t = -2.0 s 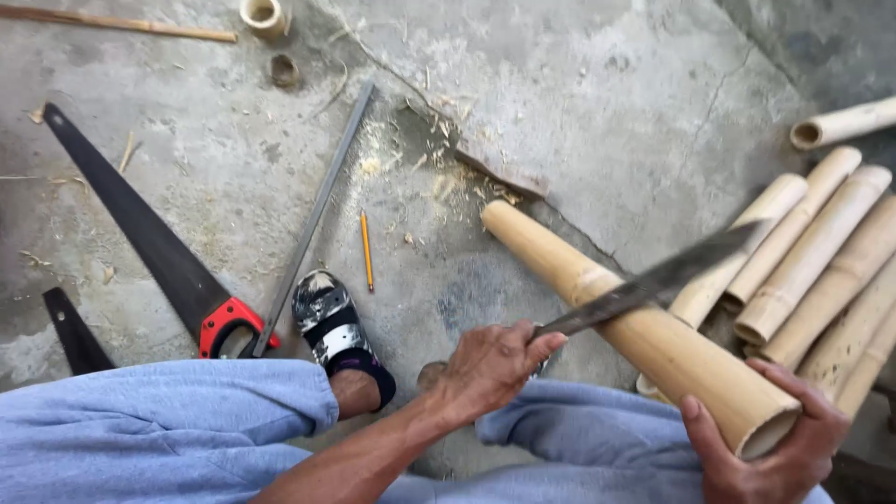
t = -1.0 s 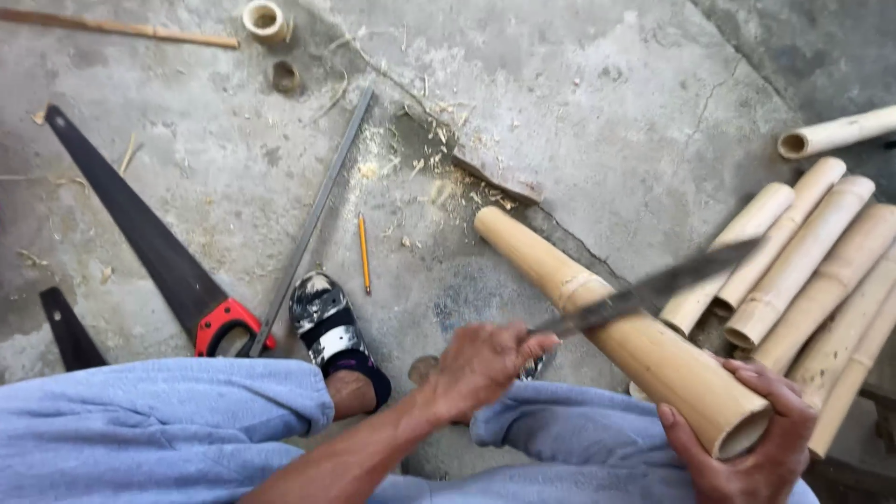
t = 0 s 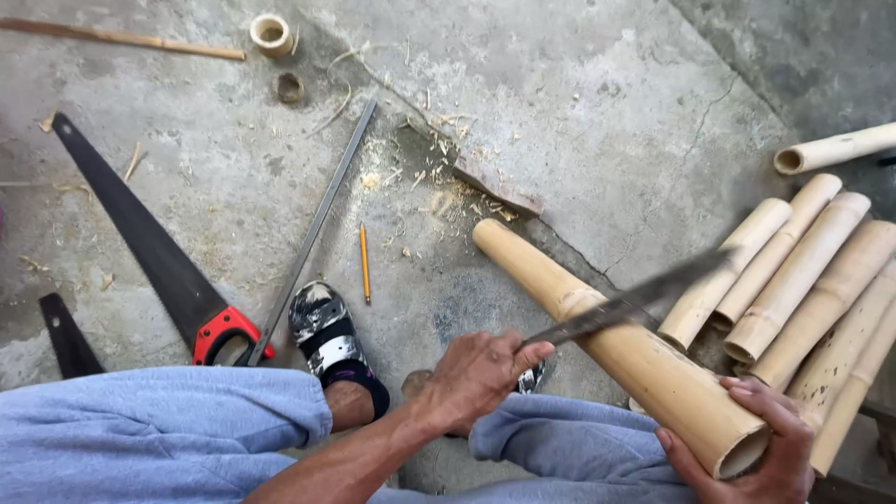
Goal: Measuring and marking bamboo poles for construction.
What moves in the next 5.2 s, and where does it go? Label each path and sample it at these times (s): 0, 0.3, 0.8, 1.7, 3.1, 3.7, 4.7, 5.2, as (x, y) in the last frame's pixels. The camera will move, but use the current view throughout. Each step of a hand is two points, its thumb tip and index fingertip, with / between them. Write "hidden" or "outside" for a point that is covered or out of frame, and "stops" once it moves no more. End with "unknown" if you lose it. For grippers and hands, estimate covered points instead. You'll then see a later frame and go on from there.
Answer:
machete with wooden handle: (591, 321) (597, 313) (571, 309) (605, 334) (519, 283) (579, 313) (587, 332) (576, 315)
left hand: (544, 344)/(510, 357) (537, 340)/(508, 359) (534, 341)/(506, 366) (552, 360)/(510, 377) (496, 309)/(473, 339) (536, 342)/(503, 368) (544, 354)/(511, 368) (537, 349)/(505, 366)
right hand: (660, 425)/(747, 391) (662, 417)/(741, 394) (664, 435)/(747, 392) (653, 436)/(735, 399) (653, 440)/(722, 394) (656, 436)/(725, 396) (661, 446)/(720, 401) (658, 436)/(723, 392)

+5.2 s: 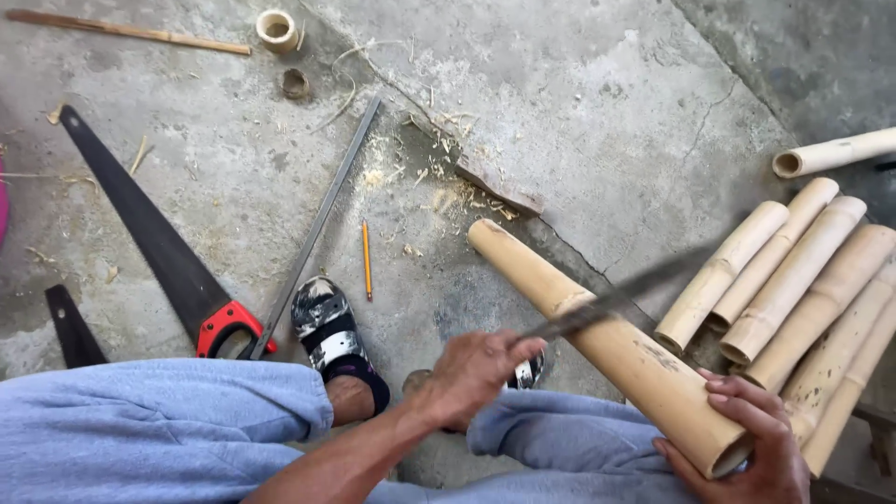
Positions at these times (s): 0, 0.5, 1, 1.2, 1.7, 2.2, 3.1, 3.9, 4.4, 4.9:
thick bamboo pole: (591, 330) (599, 341) (604, 327) (602, 335) (612, 327) (609, 321) (668, 320) (560, 288) (548, 179) (535, 150)
machete with wooden handle: (577, 319) (506, 289) (601, 327) (511, 286) (591, 321) (602, 324) (522, 287) (268, 230) (210, 219) (201, 200)
left hand: (539, 351)/(506, 369) (486, 312)/(468, 347) (548, 351)/(519, 368) (501, 320)/(484, 344) (553, 344)/(519, 362) (557, 359)/(531, 354) (490, 315)/(474, 336) (289, 254)/(287, 266) (237, 242)/(228, 246) (231, 239)/(208, 239)
right hand: (658, 437)/(721, 394) (664, 437)/(738, 404) (668, 421)/(747, 388) (667, 428)/(751, 392) (677, 413)/(765, 389) (674, 413)/(749, 372) (812, 435)/outside (645, 291)/(685, 203) (546, 158)/(584, 115) (493, 200)/(524, 188)

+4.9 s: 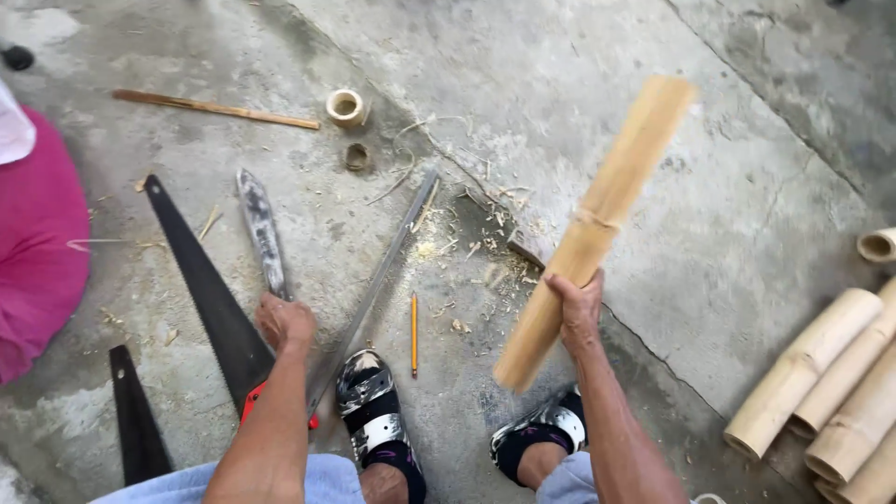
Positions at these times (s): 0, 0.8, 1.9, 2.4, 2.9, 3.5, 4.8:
thick bamboo pole: (594, 231) (546, 286) (535, 291) (537, 293) (533, 298) (523, 295) (529, 291)
orange pencil: (414, 333) (414, 333) (414, 333) (353, 289) (331, 308) (457, 326) (491, 349)
long metal straightedge: (375, 286) (375, 286) (375, 286) (375, 286) (373, 274) (501, 280) (540, 299)
left hand: (293, 303)/(273, 302) (504, 393)/(478, 341) (400, 328)/(388, 331) (375, 309)/(370, 307) (358, 323)/(346, 330) (477, 358)/(471, 349) (503, 379)/(501, 355)
right hand: (549, 280)/(581, 267) (509, 324)/(532, 312) (516, 319)/(556, 317) (515, 319)/(547, 318) (505, 322)/(544, 313) (506, 319)/(534, 316) (525, 321)/(535, 303)

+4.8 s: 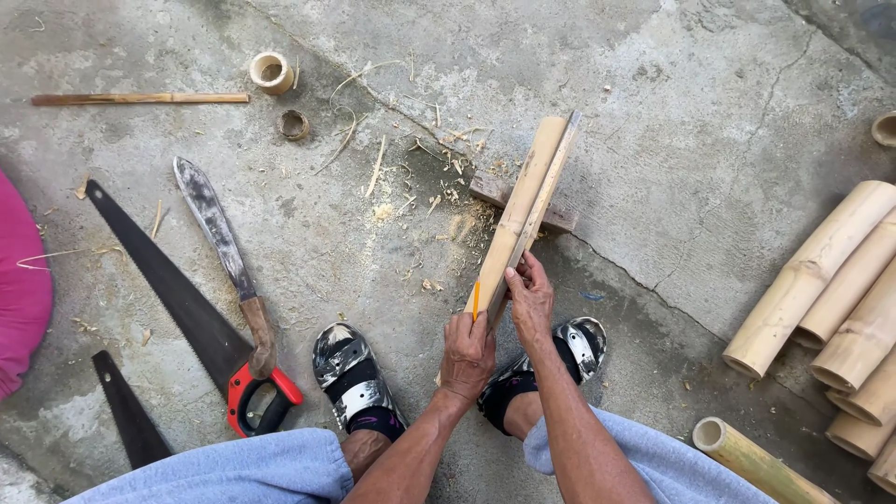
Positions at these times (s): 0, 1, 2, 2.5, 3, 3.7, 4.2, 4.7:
orange pencil: (476, 305) (477, 303) (443, 365) (442, 361) (455, 263) (516, 237) (539, 181) (556, 146)
left hand: (491, 333)/(485, 310) (492, 332)/(485, 310) (465, 395)/(450, 392) (461, 388)/(449, 384) (466, 277)/(466, 259) (520, 238)/(521, 230) (543, 179)/(547, 178) (560, 144)/(565, 144)

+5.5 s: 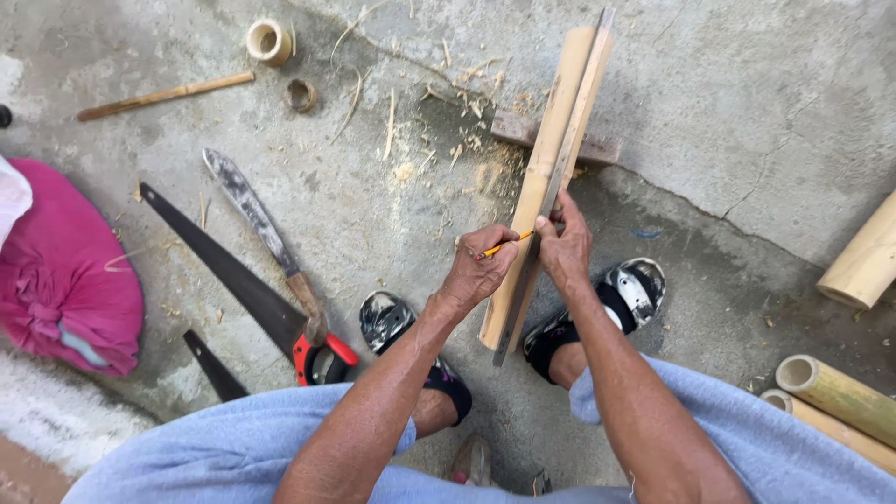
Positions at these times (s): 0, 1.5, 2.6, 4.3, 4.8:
thick bamboo pole: (543, 189) (553, 186) (560, 182) outside outside
orange pencil: (504, 244) (551, 148) (484, 269) hidden hidden
long metal straightedge: (552, 189) (558, 195) (543, 171) hidden hidden
left hand: (511, 244)/(515, 240) (557, 149)/(549, 160) (504, 258)/(503, 263) unknown
right hand: (541, 222)/(559, 186) (549, 224)/(568, 190) (525, 223)/(545, 192) outside outside

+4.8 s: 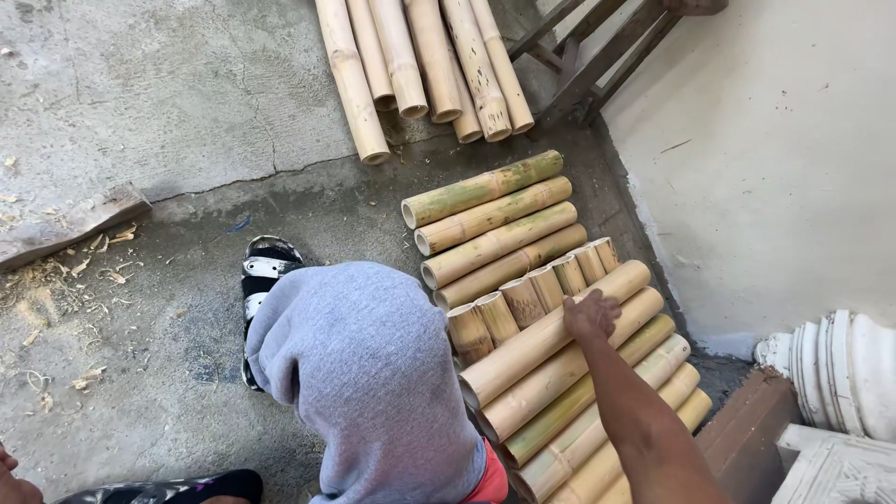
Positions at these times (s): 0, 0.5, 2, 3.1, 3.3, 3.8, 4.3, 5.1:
thick bamboo pole: (556, 332) (554, 324) (549, 311) hidden hidden hidden hidden hidden
orange pencil: hidden hidden hidden (59, 430) (72, 428) (75, 439) (88, 433) (70, 440)
long metal straightedge: hidden hidden outside outside outside outside (20, 400) (18, 399)
pale, slightly curved bamboo pole: (347, 70) (347, 70) (347, 70) (254, 33) (231, 57) (253, 69) (229, 79) (22, 266)
right hand: (565, 301)/(601, 301) (536, 344)/(519, 322) (463, 272)/(446, 256) (276, 107)/(289, 113) (273, 90)/(268, 113) (295, 76)/(277, 102) (224, 89)/(261, 104) (101, 326)/(132, 292)

